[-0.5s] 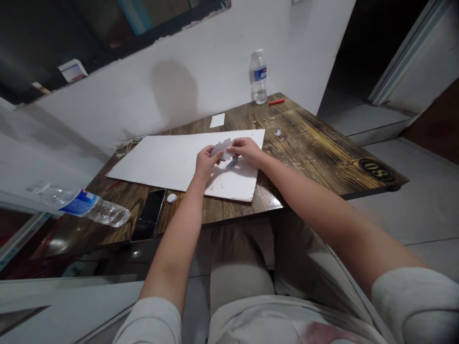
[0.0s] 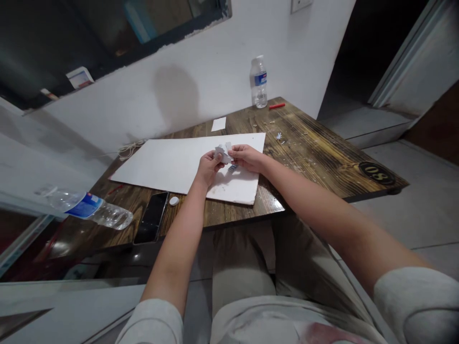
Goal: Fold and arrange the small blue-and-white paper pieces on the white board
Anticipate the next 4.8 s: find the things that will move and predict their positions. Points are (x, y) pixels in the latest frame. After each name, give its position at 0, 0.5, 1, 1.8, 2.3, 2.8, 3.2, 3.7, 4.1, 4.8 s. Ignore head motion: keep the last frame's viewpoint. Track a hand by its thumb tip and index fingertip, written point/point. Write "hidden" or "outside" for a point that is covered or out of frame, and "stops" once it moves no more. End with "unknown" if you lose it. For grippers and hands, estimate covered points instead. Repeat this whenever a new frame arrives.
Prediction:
left hand: (223, 154)/(222, 155) (223, 151)/(221, 154) (225, 152)/(225, 153) (234, 160)/(232, 159) (232, 156)/(228, 158) (224, 153)/(220, 148) (227, 155)/(224, 145) (228, 156)/(225, 153) (218, 150)/(214, 147) (221, 150)/(218, 151)
right hand: (225, 153)/(230, 155) (229, 144)/(234, 146) (225, 153)/(230, 154) (227, 155)/(229, 153) (232, 146)/(236, 146) (235, 143)/(238, 138) (231, 146)/(238, 142) (226, 150)/(234, 147) (230, 143)/(235, 140) (227, 145)/(234, 147)

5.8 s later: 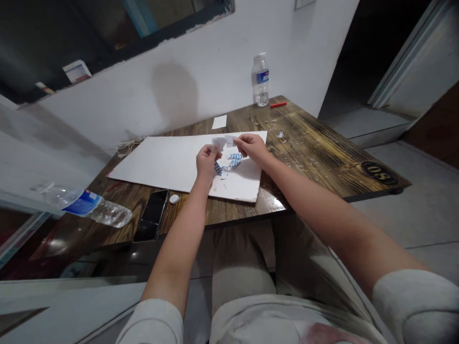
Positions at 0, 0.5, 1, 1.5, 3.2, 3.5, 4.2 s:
small blue-and-white paper pieces: (225, 145) (229, 159) (230, 163) (229, 164) (231, 165) (231, 164) (230, 154)
left hand: (218, 143)/(218, 149) (222, 148)/(219, 142) (221, 147)/(218, 138) (223, 156)/(221, 158) (224, 157)/(222, 150) (235, 174)/(235, 159) (230, 159)/(230, 149)
right hand: (231, 137)/(238, 148) (231, 139)/(233, 138) (232, 141)/(231, 134) (230, 173)/(225, 159) (230, 167)/(225, 146) (236, 172)/(230, 158) (228, 158)/(228, 150)

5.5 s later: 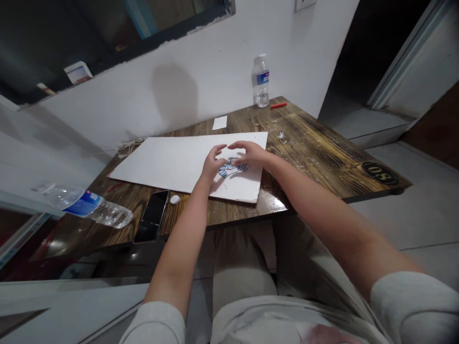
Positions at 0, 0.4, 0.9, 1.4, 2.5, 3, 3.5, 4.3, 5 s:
small blue-and-white paper pieces: (232, 168) (233, 163) (231, 151) (229, 169) (226, 167) (229, 166) (231, 168) (235, 163) (234, 164)
left hand: (229, 158)/(229, 147) (234, 170)/(236, 159) (229, 153)/(224, 147) (212, 143)/(216, 141) (201, 144)/(211, 145) (200, 144)/(211, 145) (214, 152)/(217, 156) (229, 163)/(231, 159) (239, 176)/(235, 161)
right hand: (230, 166)/(226, 151) (237, 171)/(235, 160) (234, 152)/(234, 150) (229, 143)/(226, 141) (231, 166)/(223, 164) (224, 150)/(221, 148) (232, 144)/(229, 148) (240, 156)/(234, 147) (236, 173)/(232, 151)

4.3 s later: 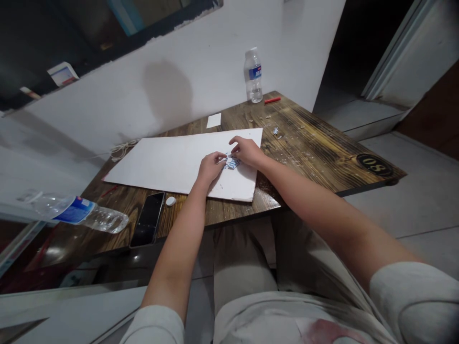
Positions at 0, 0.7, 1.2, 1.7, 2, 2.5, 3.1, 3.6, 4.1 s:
small blue-and-white paper pieces: (230, 161) (230, 163) (231, 165) (232, 165) (232, 165) (233, 166) (233, 170) (230, 171) (227, 171)
left hand: (224, 162)/(226, 158) (235, 175)/(230, 159) (233, 175)/(231, 157) (236, 178)/(233, 159) (237, 176)/(233, 158) (234, 173)/(233, 158) (225, 165)/(231, 161) (219, 167)/(227, 163) (209, 169)/(220, 167)
right hand: (235, 154)/(229, 145) (232, 172)/(227, 149) (232, 175)/(226, 153) (231, 172)/(228, 155) (231, 169)/(229, 154) (235, 173)/(229, 156) (236, 149)/(237, 156) (239, 153)/(238, 156) (232, 161)/(230, 164)

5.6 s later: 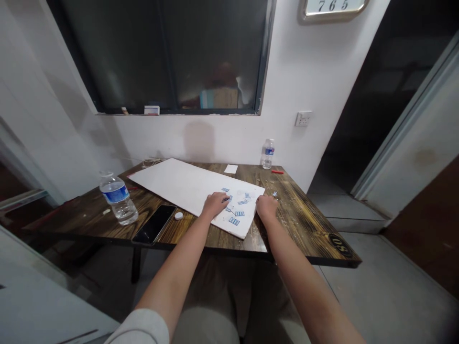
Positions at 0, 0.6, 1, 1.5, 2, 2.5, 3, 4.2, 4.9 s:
left hand: (228, 201)/(230, 199) (228, 201)/(230, 199) (228, 201)/(230, 199) (228, 201)/(229, 198) (229, 201)/(230, 198) (229, 201)/(230, 198) (236, 212)/(232, 199) (227, 194)/(229, 198) (227, 194)/(229, 199)
right hand: (259, 200)/(259, 202) (258, 202)/(257, 203) (258, 202)/(257, 203) (257, 202)/(256, 204) (255, 204)/(255, 206) (247, 203)/(243, 198) (240, 207)/(240, 196) (253, 186)/(254, 195) (254, 190)/(257, 193)

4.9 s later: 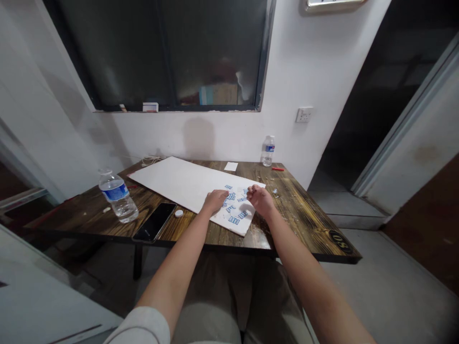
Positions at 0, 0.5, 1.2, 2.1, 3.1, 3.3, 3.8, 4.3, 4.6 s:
right hand: (254, 188)/(256, 191) (255, 188)/(259, 189) (257, 188)/(260, 189) (257, 185)/(260, 188) (251, 187)/(255, 191) (250, 188)/(249, 195) (252, 199)/(250, 201) stops

